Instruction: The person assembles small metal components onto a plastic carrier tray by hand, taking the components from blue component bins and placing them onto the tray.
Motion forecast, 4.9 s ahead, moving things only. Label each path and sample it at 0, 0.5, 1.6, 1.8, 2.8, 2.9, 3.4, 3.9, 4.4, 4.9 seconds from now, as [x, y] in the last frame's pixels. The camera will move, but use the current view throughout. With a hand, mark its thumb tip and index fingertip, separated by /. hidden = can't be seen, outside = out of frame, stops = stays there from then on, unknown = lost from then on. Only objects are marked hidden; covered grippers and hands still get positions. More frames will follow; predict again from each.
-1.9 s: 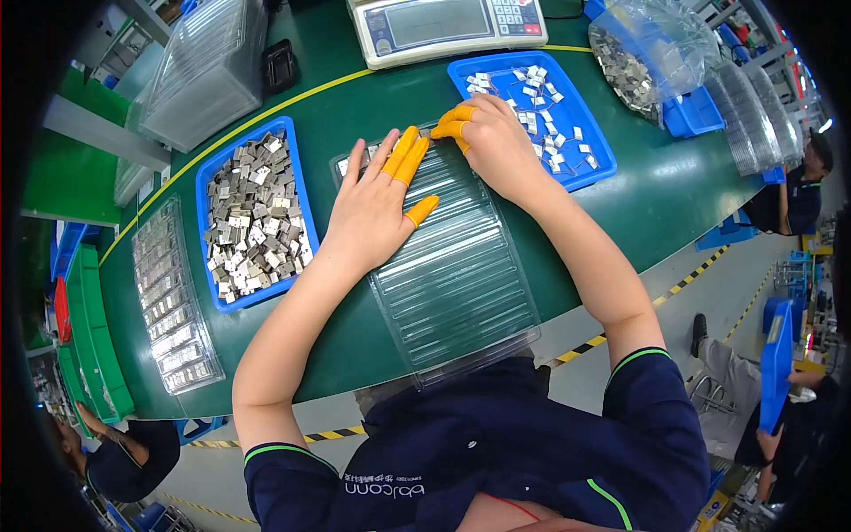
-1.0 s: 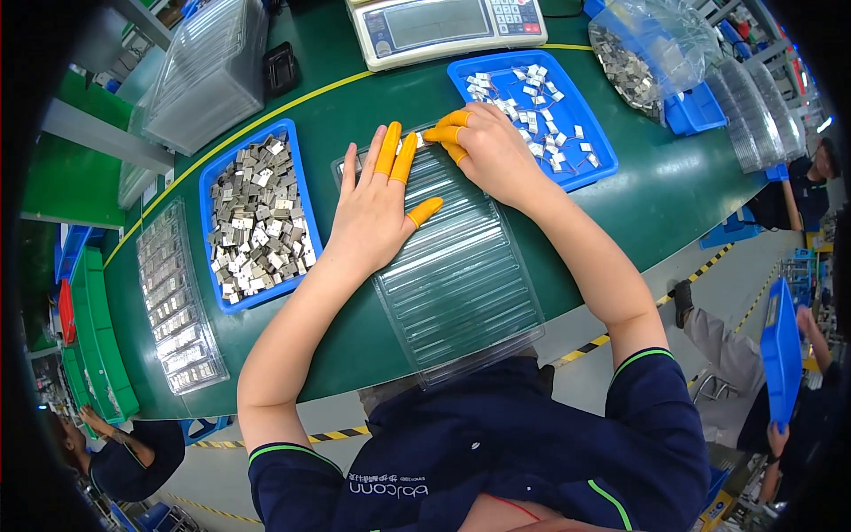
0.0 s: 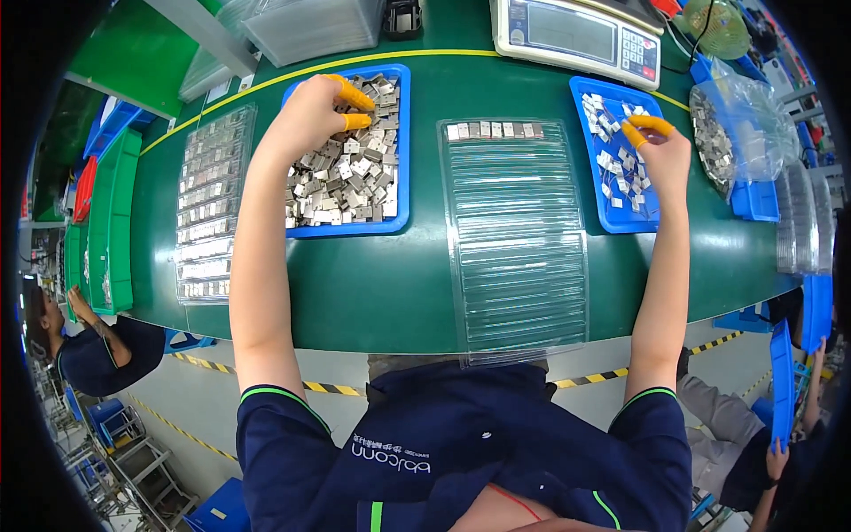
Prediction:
small silver metal shell: hidden [371, 99] [489, 150] [490, 152] [508, 158] [509, 150] [499, 151] [490, 162] [501, 177] [503, 152]
white connector insert with wire: hidden [612, 113] [505, 157] [507, 158] [514, 164] hidden hidden hidden hidden hidden
left hand: [363, 118]/[364, 103] [383, 105]/[381, 93] [484, 156]/[482, 132] [485, 160]/[483, 139] [497, 172]/[500, 154] [491, 151]/[489, 134] [491, 162]/[493, 142] [485, 170]/[488, 148] [493, 183]/[494, 162] [501, 158]/[498, 145]
right hand: [625, 134]/[630, 127] [618, 117]/[620, 101] [518, 169]/[523, 147] [520, 172]/[523, 148] [517, 177]/[516, 159] [528, 169]/[534, 150] [522, 179]/[532, 157] [516, 178]/[514, 163] [507, 191]/[513, 173] [530, 173]/[533, 158]

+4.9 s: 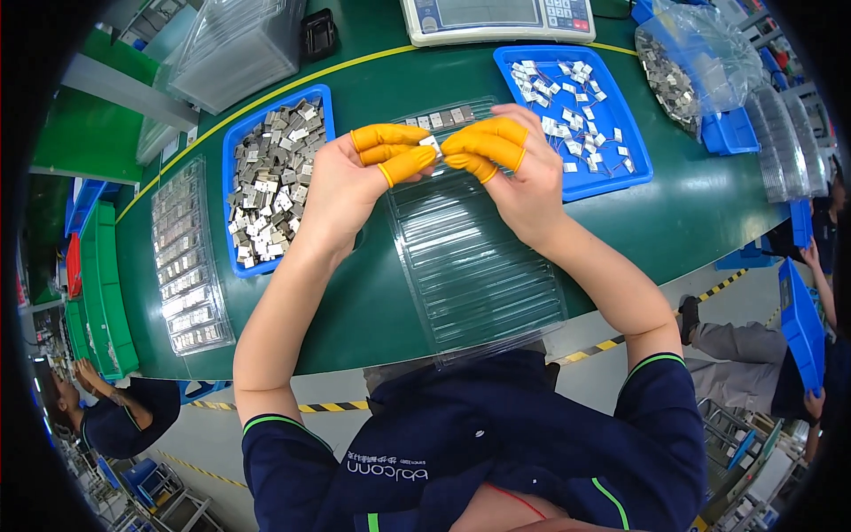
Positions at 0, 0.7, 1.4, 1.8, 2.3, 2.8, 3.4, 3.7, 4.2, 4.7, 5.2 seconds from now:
small silver metal shell: [429, 146] [483, 110] [474, 101] [469, 96] stops
small silver metal shell: hidden hidden hidden hidden hidden hidden [272, 158] [345, 181] [422, 227] [422, 224] [421, 233]
white connector insert with wire: hidden hidden hidden hidden hidden hidden [591, 87] [519, 137] [431, 223] [444, 218] [440, 232]
left hand: [425, 154]/[424, 140] [494, 164]/[470, 121] [494, 168]/[474, 117] [509, 334]/[529, 263] [470, 323]/[487, 248] [259, 216]/[248, 190] [265, 173]/[267, 154] [334, 193]/[350, 173] [412, 251]/[423, 231] [416, 236]/[411, 216] [415, 248]/[412, 228]
right hand: [463, 161]/[460, 145] [513, 116]/[501, 103] [512, 123]/[499, 106] [553, 111]/[571, 71] [547, 107]/[550, 96] [544, 114]/[551, 93] [597, 108]/[599, 94] [530, 150]/[534, 128] [449, 234]/[445, 211] [457, 230]/[458, 203] [458, 240]/[456, 214]

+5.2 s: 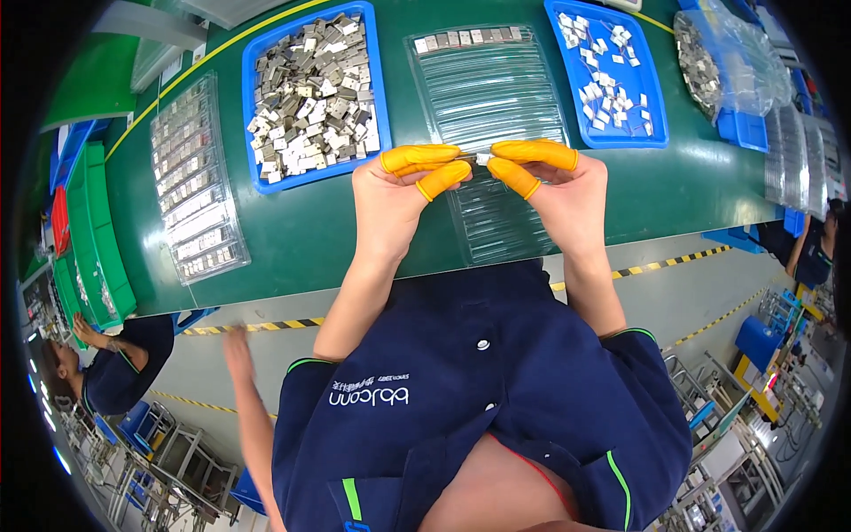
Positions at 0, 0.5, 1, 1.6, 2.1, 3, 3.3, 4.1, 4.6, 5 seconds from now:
small silver metal shell: [467, 157] [487, 174] [476, 198] [430, 67] stops
white connector insert with wire: [483, 158] [499, 174] hidden hidden hidden hidden hidden hidden hidden hidden
small silver metal shell: hidden hidden hidden hidden hidden [381, 111] [431, 112] [473, 128] [490, 155] [445, 71]
white connector insert with wire: hidden hidden hidden hidden hidden [592, 77] [517, 97] [493, 129] [498, 158] hidden
left hand: [456, 170]/[453, 151] [470, 179]/[471, 161] [458, 198]/[464, 180] [309, 162]/[298, 144] [335, 115]/[314, 96] [369, 128]/[368, 109] [409, 120]/[412, 100] [454, 148]/[457, 124] [472, 163]/[469, 137] [398, 123]/[393, 103]
right hand: [499, 168]/[499, 144] [507, 184]/[505, 160] [482, 200]/[467, 176] [451, 64]/[448, 51] [552, 63]/[550, 45] [591, 90]/[589, 76] [529, 112]/[528, 93] [503, 142]/[508, 123] [498, 165]/[493, 146] [460, 85]/[465, 69]

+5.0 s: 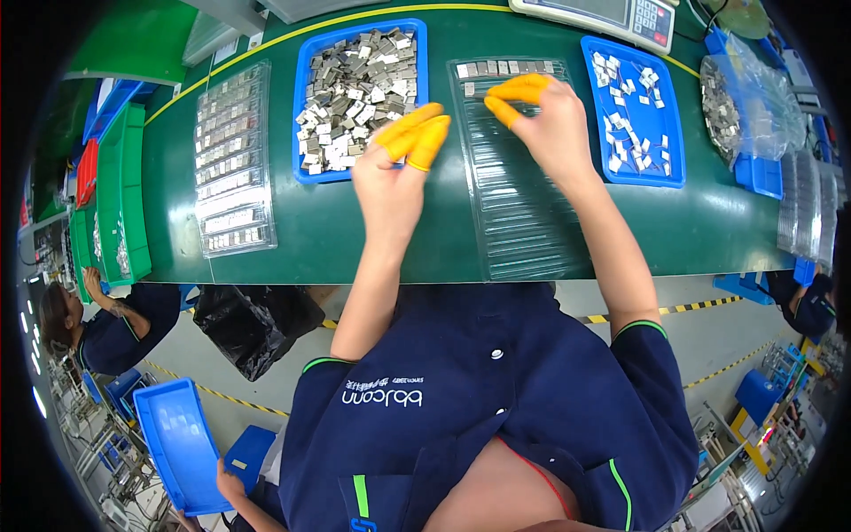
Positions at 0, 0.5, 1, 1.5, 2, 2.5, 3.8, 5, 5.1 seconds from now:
small silver metal shell: hidden hidden hidden [351, 73] [466, 140] [492, 155] [509, 207] [487, 85] [485, 85]
white connector insert with wire: hidden hidden hidden [642, 124] [559, 143] [521, 151] [519, 209] hidden hidden
left hand: [439, 137]/[436, 118] [388, 96]/[379, 80] [392, 99]/[381, 83] [371, 83]/[355, 67] [457, 149]/[458, 128] [492, 170]/[479, 146] [491, 216]/[499, 195] [480, 207]/[478, 178] [484, 211]/[482, 180]
right hand: [498, 111]/[503, 96] [589, 108]/[592, 98] [618, 134]/[620, 122] [642, 135]/[651, 117] [569, 149]/[572, 134] [534, 162]/[538, 145] [521, 216]/[516, 192] [500, 93]/[498, 81] [501, 96]/[498, 83]

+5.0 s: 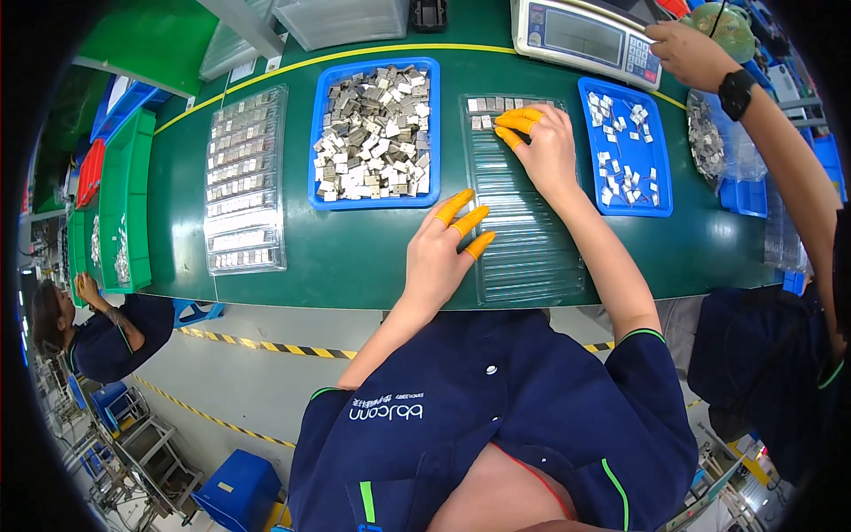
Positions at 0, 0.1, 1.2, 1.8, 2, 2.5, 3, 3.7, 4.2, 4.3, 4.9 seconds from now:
left hand: [485, 238]/[485, 211] [488, 242]/[488, 213] [471, 234]/[475, 214] [471, 227]/[476, 210] stops

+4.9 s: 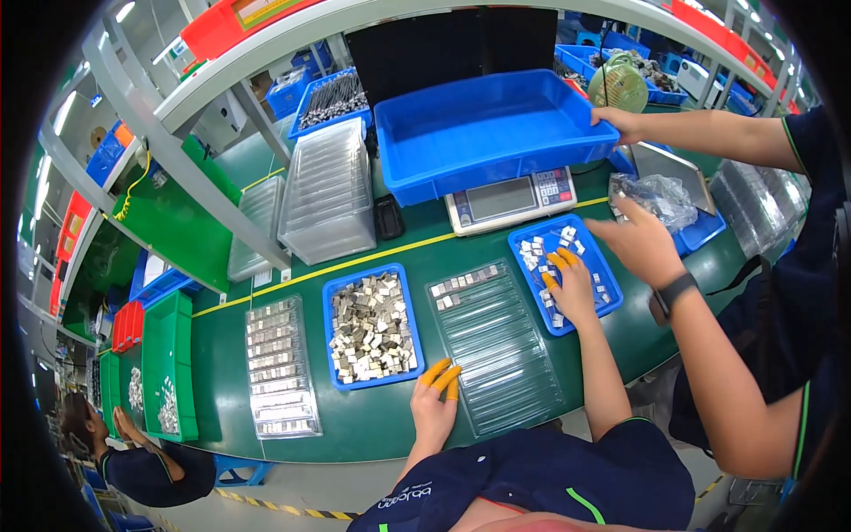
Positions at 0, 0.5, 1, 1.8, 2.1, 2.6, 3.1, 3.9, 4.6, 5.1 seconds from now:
small silver metal shell: hidden hidden hidden hidden hidden [366, 293] [358, 317] [459, 337] [467, 334] [483, 378]
white connector insert with wire: hidden hidden hidden [583, 274] [582, 269] [581, 273] [543, 289] [467, 335] [473, 333] hidden
right hand: [548, 278]/[554, 258] [555, 276]/[555, 270] [556, 277]/[558, 271] [584, 277]/[587, 267] [582, 275]/[585, 263] [583, 278]/[587, 268] [547, 295]/[549, 283] [476, 340]/[475, 326] [480, 336]/[479, 322] [486, 376]/[468, 362]

